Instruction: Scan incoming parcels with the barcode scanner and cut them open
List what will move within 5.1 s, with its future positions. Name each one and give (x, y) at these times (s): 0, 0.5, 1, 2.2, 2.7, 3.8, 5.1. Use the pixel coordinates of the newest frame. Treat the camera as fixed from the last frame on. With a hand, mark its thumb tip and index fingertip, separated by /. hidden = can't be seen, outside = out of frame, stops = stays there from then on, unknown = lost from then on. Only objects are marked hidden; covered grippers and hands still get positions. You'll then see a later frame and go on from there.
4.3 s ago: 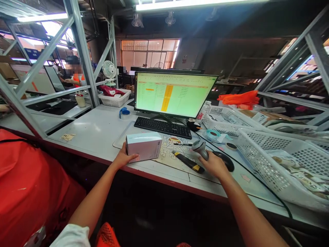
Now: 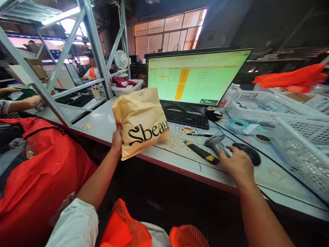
gray barcode scanner: (220, 146) (217, 146) (217, 131) hidden hidden (219, 154) (219, 154)
yellow printed mailer bag: (141, 122) (158, 148) (159, 149) (157, 148) (158, 148) (151, 145) (148, 144)
black and yellow utility knife: (202, 153) (202, 153) (202, 153) (202, 153) (202, 153) (168, 137) (200, 155)
left hand: (120, 120)/(127, 129) (155, 159)/(152, 144) (160, 168)/(168, 165) (148, 160)/(159, 149) (148, 159)/(159, 148) (139, 137)/(139, 137) (147, 128)/(147, 131)
right hand: (220, 150)/(225, 147) (213, 151)/(222, 147) (216, 138)/(218, 133) (189, 127)/(194, 122) (187, 126)/(190, 120) (169, 138)/(165, 134) (141, 139)/(146, 132)

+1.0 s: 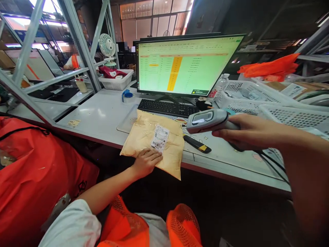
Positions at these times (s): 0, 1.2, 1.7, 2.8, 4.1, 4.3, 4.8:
gray barcode scanner: (213, 121) hidden hidden (214, 143) stops
yellow printed mailer bag: (154, 143) (151, 141) (152, 141) (145, 139) (142, 138) (143, 137) (143, 135)
black and yellow utility knife: (197, 144) (197, 144) (197, 144) (163, 130) (194, 146) stops
left hand: (155, 161)/(163, 158) (143, 155)/(154, 142) (143, 153)/(154, 141) (132, 131)/(132, 132) (140, 122)/(140, 124) (141, 120)/(141, 124) (137, 108)/(136, 109)
right hand: (212, 129)/(213, 124) (182, 118)/(186, 113) (180, 117)/(182, 111) (164, 131)/(160, 127) (135, 134)/(140, 125) (137, 132)/(142, 125) (144, 147)/(147, 152)

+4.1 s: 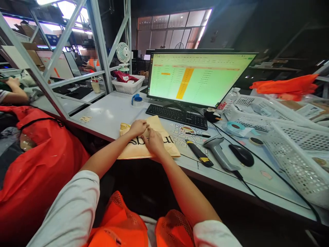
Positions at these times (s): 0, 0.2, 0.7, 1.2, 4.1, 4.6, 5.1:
gray barcode scanner: (220, 154) (220, 154) (220, 154) (220, 154) (220, 154) (215, 146) (193, 121)
white and cream printed pouch: hidden hidden hidden hidden (139, 75) (169, 155) (171, 155)
left hand: (148, 124)/(147, 126) (149, 122)/(148, 126) (146, 111)/(145, 111) (149, 115)/(146, 115) (135, 109)/(132, 104) (149, 161)/(154, 158) (148, 162)/(158, 154)
right hand: (142, 134)/(147, 127) (144, 133)/(149, 127) (150, 147)/(152, 152) (162, 156)/(164, 162) (265, 161)/(268, 156) (211, 152)/(220, 149) (188, 127)/(192, 130)

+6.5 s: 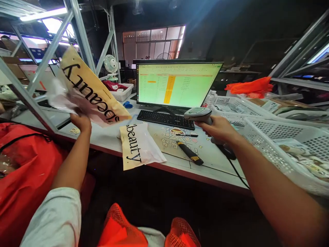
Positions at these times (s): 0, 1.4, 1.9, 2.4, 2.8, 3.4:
gray barcode scanner: (205, 117) (217, 125) (196, 159) (176, 156) (168, 156) (199, 138)
white and cream printed pouch: (87, 93) hidden (99, 144) stops
white and cream printed pouch: (140, 145) (148, 127) (145, 133) (132, 138) (131, 140) (132, 145)
left hand: (77, 106)/(91, 110) (131, 99)/(130, 110) (136, 130)/(137, 129) (122, 127)/(120, 134) (121, 127)/(119, 135) (119, 134)/(118, 144)
right hand: (195, 123)/(200, 126) (204, 135)/(208, 139) (192, 169)/(185, 163) (174, 165)/(169, 162) (169, 168)/(160, 162) (196, 143)/(202, 144)

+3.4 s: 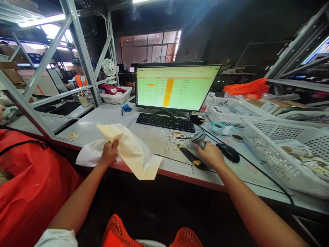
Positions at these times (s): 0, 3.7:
gray barcode scanner: (201, 141) (209, 149)
left hand: (118, 139)/(118, 148) (167, 194)/(168, 192)

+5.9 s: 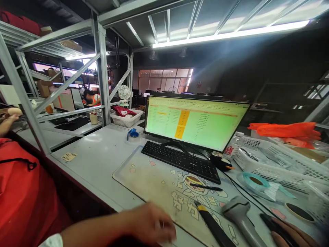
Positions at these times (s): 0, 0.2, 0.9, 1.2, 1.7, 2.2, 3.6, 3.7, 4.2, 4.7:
black computer mouse: (290, 239) (288, 238) (285, 234) (286, 236) (288, 236) (289, 237) (292, 239) (295, 242) (285, 239) (282, 240)

